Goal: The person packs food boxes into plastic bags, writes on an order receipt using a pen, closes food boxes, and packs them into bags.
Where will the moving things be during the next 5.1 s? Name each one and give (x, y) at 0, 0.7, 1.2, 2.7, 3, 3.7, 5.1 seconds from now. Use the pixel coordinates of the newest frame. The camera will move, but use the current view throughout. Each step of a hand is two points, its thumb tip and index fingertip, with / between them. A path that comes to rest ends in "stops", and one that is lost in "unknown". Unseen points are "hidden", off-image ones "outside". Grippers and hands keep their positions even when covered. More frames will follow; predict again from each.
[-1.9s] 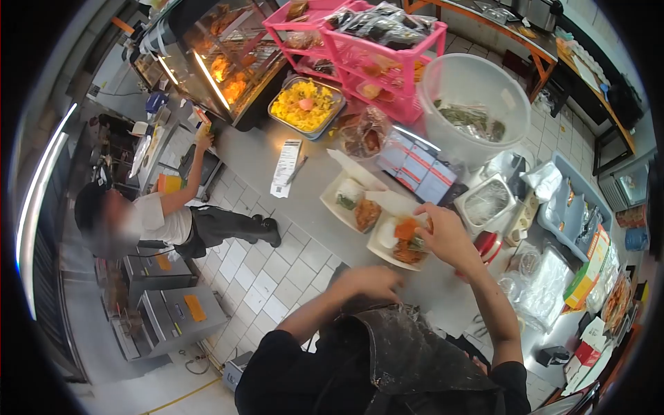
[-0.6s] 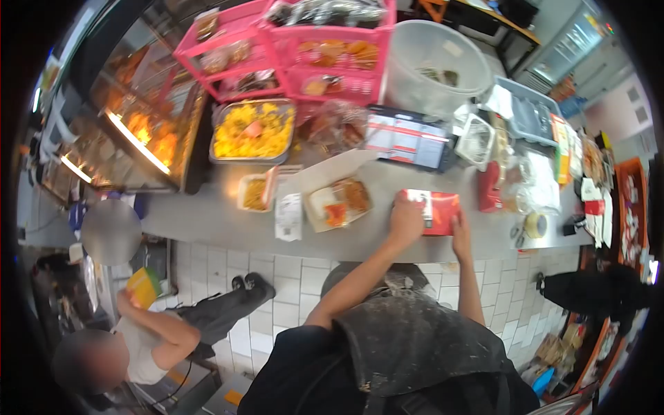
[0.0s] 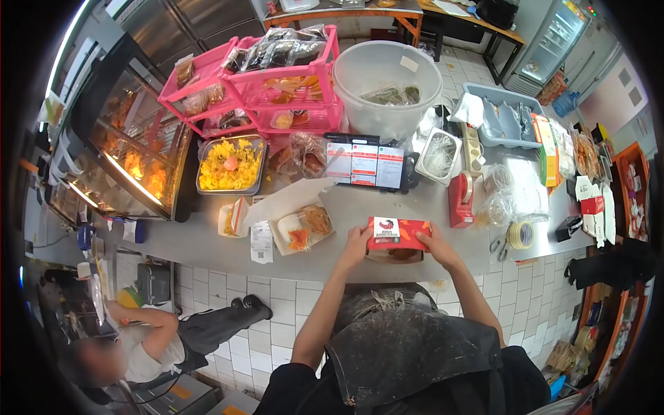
red chicken meal box: (398, 238) (406, 241) (423, 244) (337, 208) stops
red chicken meal box: (301, 227) (301, 227) (301, 227) (306, 219) (327, 235) (331, 238) (426, 216)
left hand: (369, 229)/(369, 229) (389, 259)/(403, 226) (394, 268)/(405, 261) (303, 235)/(303, 226) (303, 236)/(289, 221) (309, 256)/(310, 217) (429, 239)/(427, 227)
right hand: (417, 234)/(431, 223) (419, 263)/(402, 240) (466, 215)/(475, 207) (318, 201)/(327, 183) (335, 238)/(344, 210) (336, 254)/(328, 217) (475, 224)/(479, 230)

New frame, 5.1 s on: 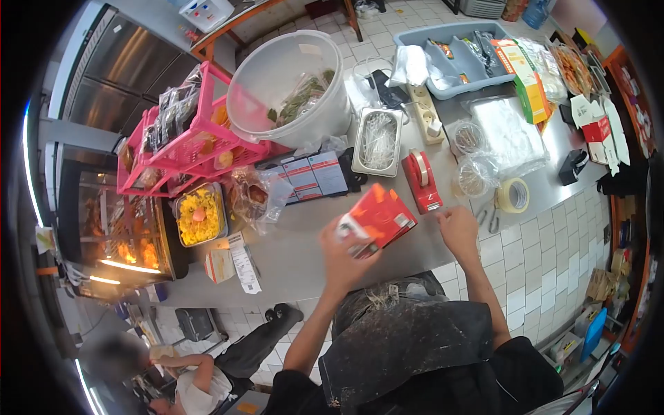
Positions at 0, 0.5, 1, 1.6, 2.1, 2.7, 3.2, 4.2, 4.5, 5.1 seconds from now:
red chicken meal box: (376, 220) (382, 219) (364, 227) stops
small white food box with yellow lettering: (220, 262) (220, 262) (219, 265) (287, 263) (308, 265) (314, 266) (315, 266) (312, 262) (325, 258) (311, 262)
left hand: (375, 253)/(367, 243) (376, 254)/(375, 238) (200, 259)/(198, 256) (263, 271)/(257, 263) (287, 287)/(294, 276) (289, 279)/(292, 267) (287, 275)/(298, 279) (299, 266)/(297, 263) (303, 264)/(296, 259) (297, 263)/(297, 252)
right hand: (439, 213)/(446, 217) (402, 239)/(421, 237) (230, 289)/(236, 268) (276, 244)/(281, 232) (323, 275)/(310, 269) (318, 276)/(322, 275) (324, 273)/(332, 272) (324, 274)/(336, 268) (343, 273)/(357, 263) (340, 273)/(345, 253)

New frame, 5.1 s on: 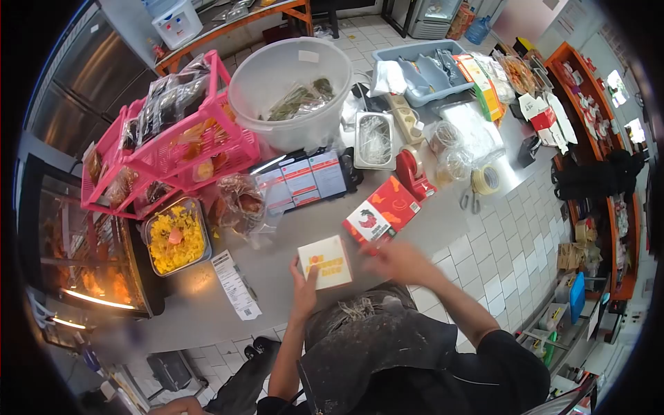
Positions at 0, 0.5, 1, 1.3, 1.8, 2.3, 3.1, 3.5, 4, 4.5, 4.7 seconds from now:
small white food box with yellow lettering: (325, 264) (350, 236) (394, 209) (403, 232) (292, 269) (311, 260) stops
clear plastic carrier bag: hidden hidden hidden hidden (469, 127) (472, 128) (459, 201) (496, 231) (476, 202) (466, 184) (468, 209)
left hand: (312, 266)/(305, 257) (351, 243)/(347, 229) (391, 220)/(403, 209) (397, 244)/(416, 234) (300, 265)/(291, 267) (336, 255)/(324, 254) (413, 238)/(401, 210) (529, 287)/(521, 230) (464, 235)/(459, 224) (462, 220)/(446, 216) (480, 218)/(454, 227)
right hand: (372, 260)/(372, 239) (434, 192)/(436, 197) (426, 231)/(429, 228) (438, 245)/(437, 218) (485, 144)/(483, 140) (488, 146)/(488, 140) (509, 119)/(491, 116) (494, 150)/(486, 156) (484, 145)/(486, 147) (479, 143)/(479, 139) (483, 207)/(474, 196)

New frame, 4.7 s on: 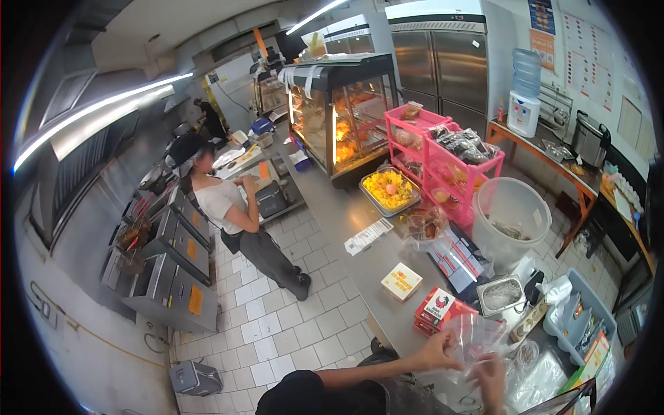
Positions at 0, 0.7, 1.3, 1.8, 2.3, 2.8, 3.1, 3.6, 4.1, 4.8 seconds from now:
red chicken meal box: (425, 327) (425, 327) (425, 327) (434, 322) (442, 316) (442, 327) (425, 323) (431, 316) stops
red chicken meal box: (446, 311) (446, 300) (407, 282) (443, 287) (336, 217) hidden hidden hidden hidden hidden
small white food box with yellow lettering: (402, 281) (402, 281) (402, 281) (402, 281) (402, 281) (402, 281) (402, 281) (399, 276) (431, 322) (437, 332)
clear plastic carrier bag: (469, 353) (414, 311) (398, 216) (421, 264) (339, 213) (417, 281) (427, 301) (424, 325) (438, 306) (442, 314)
left hand: (463, 364)/(452, 347) (402, 285)/(410, 274) (378, 233)/(381, 230) (370, 253)/(375, 263) (346, 222)/(359, 233) (420, 268)/(422, 276) (427, 263)/(431, 269) (385, 314)/(387, 319) (423, 263)/(438, 263) (417, 281)/(417, 277)
right hand: (473, 367)/(480, 359) (435, 328)/(445, 311) (399, 261)/(410, 253) (445, 271)/(451, 274) (428, 325)/(446, 295) (428, 315)/(467, 312) (409, 323)/(438, 300) (392, 290)/(406, 261) (425, 337)/(446, 306) (558, 286)/(563, 291)

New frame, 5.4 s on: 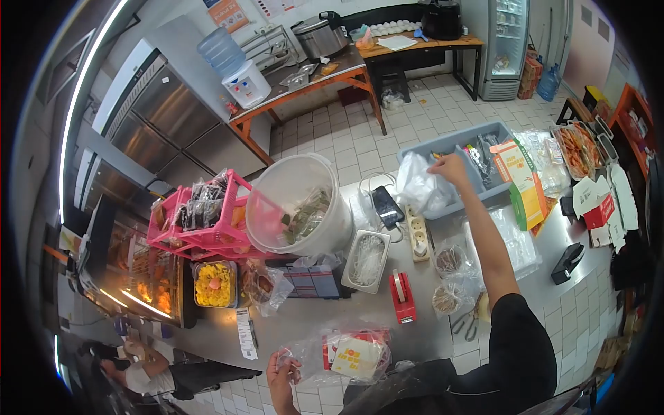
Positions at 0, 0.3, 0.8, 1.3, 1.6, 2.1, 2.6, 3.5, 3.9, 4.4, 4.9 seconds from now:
red chicken meal box: (338, 350) (338, 350) (338, 350) (338, 350) (338, 350) (338, 350) (335, 350) (330, 351) (345, 358) (330, 381) hidden
red chicken meal box: hidden hidden hidden hidden hidden hidden hidden hidden (312, 373) (297, 394) hidden
small white food box with yellow lettering: (356, 358) (356, 358) (356, 358) (356, 358) (356, 358) (356, 358) (356, 358) (342, 356) (356, 361) (330, 375) hidden
clear plastic carrier bag: (334, 354) (336, 355) (329, 363) (314, 362) (314, 365) (327, 359) (320, 357) (316, 362) (320, 362) (303, 383) (320, 353)
clear disposable plastic glove: (421, 183) (434, 179) (408, 191) (304, 354) hidden hidden hidden hidden hidden hidden hidden
clear disposable plastic glove: hidden hidden hidden hidden (365, 212) (385, 206) (313, 345) hidden hidden hidden hidden
left hand: (287, 362)/(287, 351) (288, 366)/(287, 355) (271, 363)/(280, 366) (265, 348)/(274, 341) (271, 355)/(278, 348) (283, 359)/(288, 354) (265, 344)/(273, 346) (349, 414)/(343, 379) (298, 376)/(288, 385) (295, 340)/(308, 328) (334, 354)/(333, 346)
right hand: (429, 171)/(435, 170) (447, 165)/(453, 165) (423, 171)/(417, 160) (318, 363)/(313, 358) (374, 217)/(374, 202) (376, 183)/(384, 179) (325, 360)/(319, 350) (341, 367)/(341, 354) (365, 317)/(361, 306) (306, 372)/(302, 369) (315, 348)/(323, 343)

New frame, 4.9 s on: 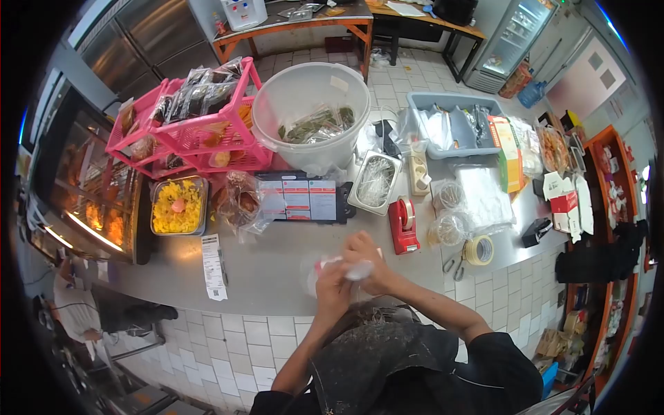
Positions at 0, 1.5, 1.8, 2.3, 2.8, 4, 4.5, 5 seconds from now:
clear plastic carrier bag: (342, 275) (331, 283) (327, 286) (325, 286) (338, 283) (333, 296) stops
thin white cable tie: hidden hidden hidden (396, 160) hidden (348, 279) (350, 281) (355, 290)
left hand: (358, 276)/(357, 266) (350, 283)/(346, 279) (346, 286)/(343, 281) (345, 286)/(342, 282) (345, 285)/(344, 281) (342, 286)/(339, 282) stops
right hand: (341, 268)/(349, 262) (392, 161)/(388, 153) (389, 161)/(384, 156) (396, 156)/(400, 155) (383, 278)/(385, 265) (358, 280)/(357, 277) (356, 281)/(360, 278) (356, 300)/(358, 299)

